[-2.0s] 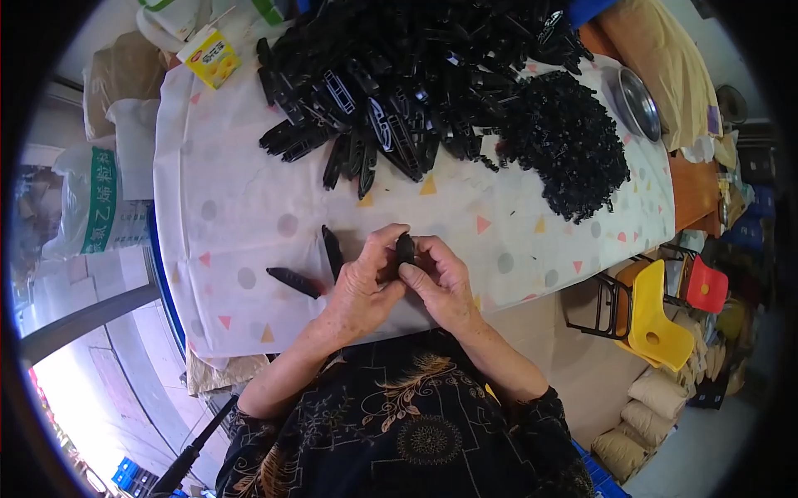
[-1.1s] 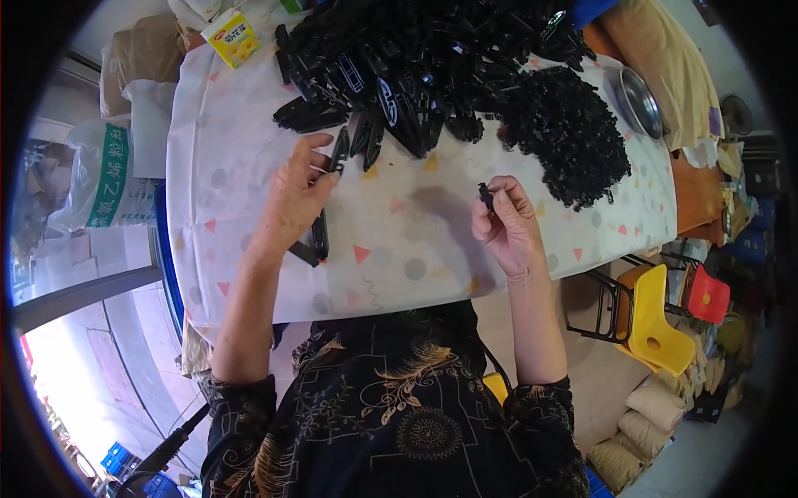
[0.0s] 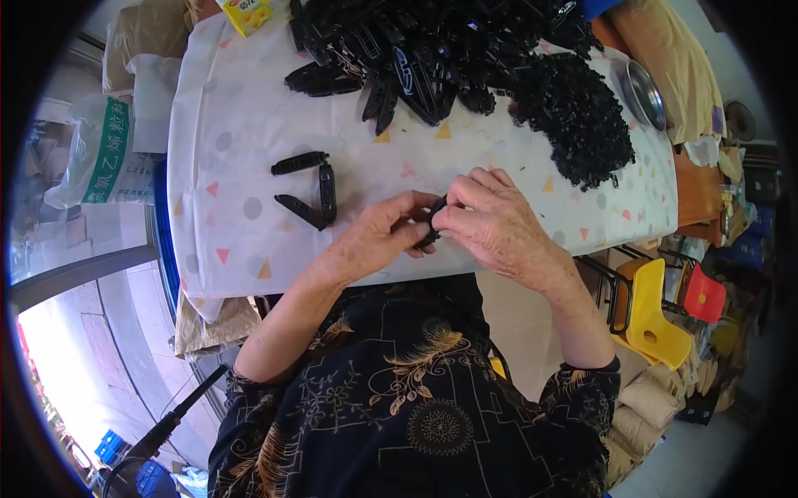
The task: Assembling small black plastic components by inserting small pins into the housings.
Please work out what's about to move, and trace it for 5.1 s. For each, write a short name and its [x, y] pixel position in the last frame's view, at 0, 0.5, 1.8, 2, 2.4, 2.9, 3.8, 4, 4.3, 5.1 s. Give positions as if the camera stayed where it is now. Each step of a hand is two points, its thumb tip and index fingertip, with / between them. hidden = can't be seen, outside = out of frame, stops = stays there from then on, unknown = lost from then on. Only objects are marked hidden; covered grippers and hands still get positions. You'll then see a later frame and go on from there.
black oblong plastic housing: [431, 222] [426, 170] [325, 110] stops
black oblong plastic housing: [372, 101] [372, 101] [385, 106] [387, 126] [446, 193] [448, 197] [434, 172] [439, 165] [380, 158] [340, 155]
black oblong plastic housing: [385, 110] [385, 110] [385, 110] [385, 110] [385, 110] [385, 110] [385, 110] [385, 110] [385, 110] [410, 145]
small black plastic pin: hidden hidden [497, 122] [493, 154] [482, 193] [472, 193] hidden hidden hidden hidden
left hand: [426, 227]/[438, 205] [423, 206]/[417, 147] [375, 121]/[369, 109] [381, 137]/[376, 128] [434, 190]/[439, 185] [439, 201]/[444, 196] [433, 203]/[427, 153] [434, 195]/[435, 144] [381, 177]/[386, 145] [413, 156]/[412, 130]
right hand: [457, 233]/[452, 224] [422, 190]/[423, 162] [498, 127]/[501, 128] [499, 152]/[495, 156] [490, 196]/[488, 195] [476, 202]/[477, 203] [433, 182]/[430, 160] [432, 177]/[434, 158] [499, 139]/[507, 125] [528, 195]/[534, 191]

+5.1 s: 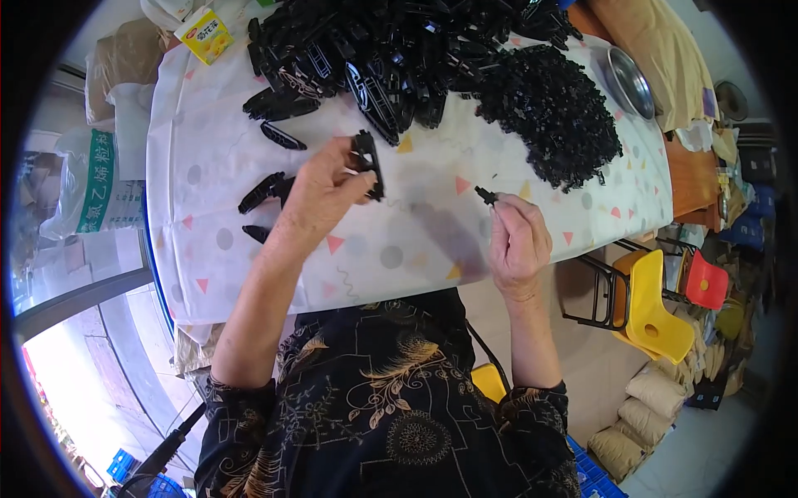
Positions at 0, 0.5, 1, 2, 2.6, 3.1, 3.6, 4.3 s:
black oblong plastic housing: [368, 166] [447, 251] [448, 260] [432, 209] [427, 190] [414, 175] hidden hidden
black oblong plastic housing: hidden hidden hidden hidden [292, 110] [292, 110] [292, 110] [319, 120]
small black plastic pin: [486, 195] [479, 250] [466, 255] [443, 212] hidden hidden hidden hidden
left hand: [371, 176]/[370, 149] [443, 246]/[445, 232] [434, 243]/[448, 244] [423, 218]/[429, 189] [429, 234]/[432, 175] [407, 204]/[421, 160] [280, 184]/[275, 166] [314, 136]/[318, 115]
right hand: [499, 206]/[504, 203] [484, 261]/[493, 270] [479, 264]/[479, 260] [445, 231]/[450, 218] [428, 209]/[439, 183] [441, 185]/[441, 173] [527, 124]/[531, 119] [488, 181]/[489, 177]

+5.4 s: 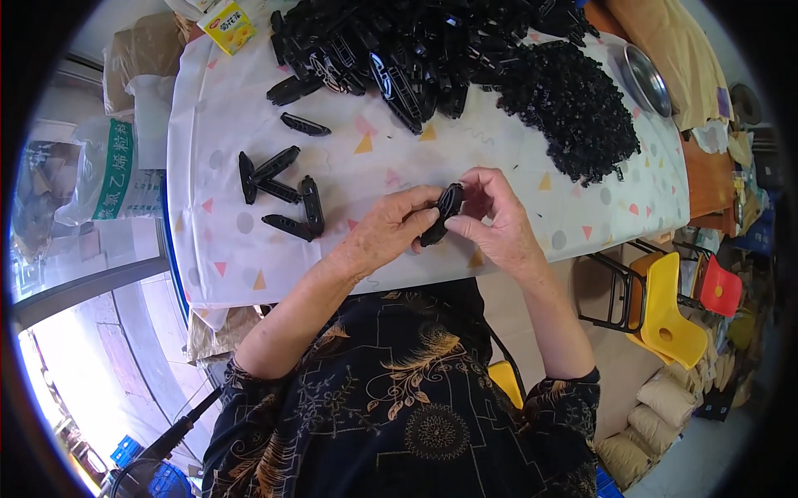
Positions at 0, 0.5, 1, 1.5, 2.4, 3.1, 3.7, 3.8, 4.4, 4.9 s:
black oblong plastic housing: [305, 124] [305, 124] [291, 121] [240, 159] stops
black oblong plastic housing: [441, 214] [446, 189] hidden hidden [239, 177] stops
black oblong plastic housing: [297, 91] [297, 91] [297, 91] [307, 87] [464, 203] [454, 211] [444, 218] [441, 219] [428, 188] [409, 154]
small black plastic pin: hidden hidden hidden hidden [492, 216] [467, 225] hidden hidden hidden [428, 171]
left hand: [436, 216]/[450, 204] [443, 217]/[445, 160] [348, 143]/[356, 123] [297, 110]/[300, 94] [450, 198]/[458, 193] [447, 205]/[455, 197] [441, 216]/[449, 212] [441, 217]/[449, 214] [424, 194]/[431, 190] [408, 169]/[414, 160]
right hand: [452, 221]/[459, 188] [442, 204]/[446, 166] [532, 103]/[541, 99] [538, 111]/[540, 106] [499, 218]/[501, 218] [482, 228]/[485, 224] [460, 233]/[463, 225] [460, 234]/[461, 225] [444, 200]/[450, 179] [433, 173]/[435, 174]

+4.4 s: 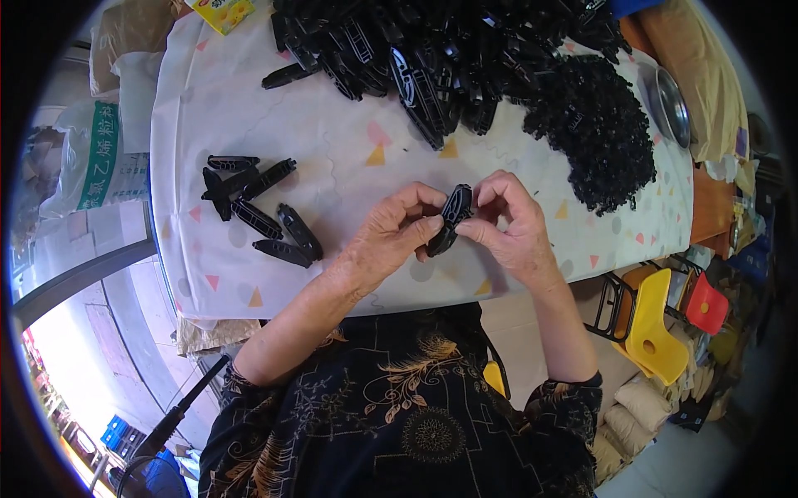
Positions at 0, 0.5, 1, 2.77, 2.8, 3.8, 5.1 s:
black oblong plastic housing: [450, 219] [435, 183] [438, 177] [273, 139] stops
black oblong plastic housing: hidden hidden hidden [397, 133] [409, 142] [481, 229] [461, 212]
small black plastic pin: hidden hidden hidden [554, 167] [553, 172] [489, 248] hidden
left hand: [442, 220]/[450, 213] [427, 190]/[434, 178] [437, 214]/[435, 167] [390, 135]/[390, 123] [406, 146]/[406, 134] [471, 228]/[479, 220] [449, 235]/[469, 193]
right hand: [462, 226]/[472, 205] [455, 199]/[456, 198] [441, 195]/[447, 161] [566, 175]/[566, 161] [566, 181]/[565, 167] [504, 249]/[506, 247] [485, 214]/[487, 197]

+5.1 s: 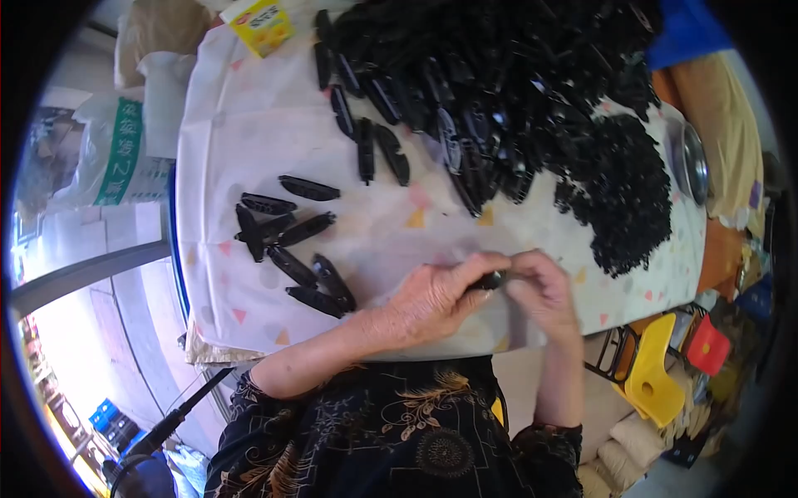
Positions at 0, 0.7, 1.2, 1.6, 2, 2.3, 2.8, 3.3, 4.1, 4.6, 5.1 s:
black oblong plastic housing: [489, 280] [390, 245] stops
black oblong plastic housing: [365, 151] [362, 137] [452, 249] [490, 300] [517, 324] [516, 332] [511, 330] [503, 318] [532, 321] [533, 329] [486, 315]
small black plastic pin: hidden [544, 205] [540, 202] [538, 260] [546, 316] [533, 319] [524, 311] [511, 306] hidden hidden hidden
left hand: [473, 295]/[497, 260] [358, 162]/[362, 134] [438, 252]/[439, 217] [480, 298]/[488, 274] [502, 318]/[515, 298] [502, 323]/[516, 305] [497, 328]/[512, 297] [491, 315]/[501, 276] [501, 326]/[527, 291] [513, 341]/[535, 298] [464, 320]/[483, 285]
right hand: [509, 279]/[512, 263] [573, 203]/[576, 199] [543, 212]/[547, 206] [548, 269]/[552, 270] [549, 324]/[555, 333] [541, 327]/[546, 333] [531, 325]/[536, 325] [511, 322]/[516, 322] [522, 327]/[534, 315] [520, 332]/[527, 312] [478, 313]/[481, 293]

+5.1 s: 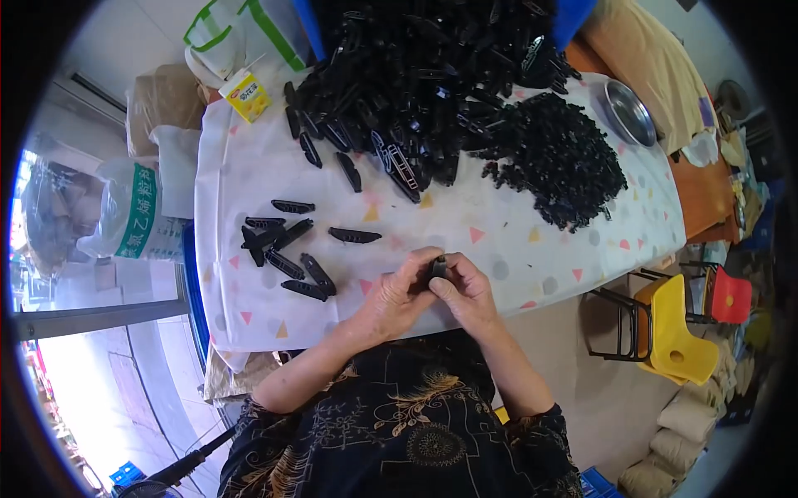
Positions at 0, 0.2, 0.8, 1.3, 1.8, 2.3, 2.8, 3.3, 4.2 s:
black oblong plastic housing: [435, 271] [355, 230] hidden hidden hidden hidden [308, 215] stops
black oblong plastic housing: [349, 172] [349, 172] [351, 181] [353, 189] [398, 226] [418, 248] [431, 249] [437, 259] [449, 282]
left hand: [428, 292]/[432, 253] [357, 239]/[354, 223] [361, 188]/[362, 173] [372, 200]/[362, 180] [405, 235]/[402, 213] [421, 249]/[429, 230] [429, 245]/[436, 235] [436, 251]/[444, 230] [443, 283]/[453, 266]
right hand: [437, 281]/[436, 263] [501, 202]/[506, 188] [500, 164]/[509, 153] [500, 149]/[505, 141] [517, 143]/[519, 140] [468, 226]/[466, 219] [442, 256]/[448, 250] [458, 270]/[460, 268] [463, 289]/[467, 290]

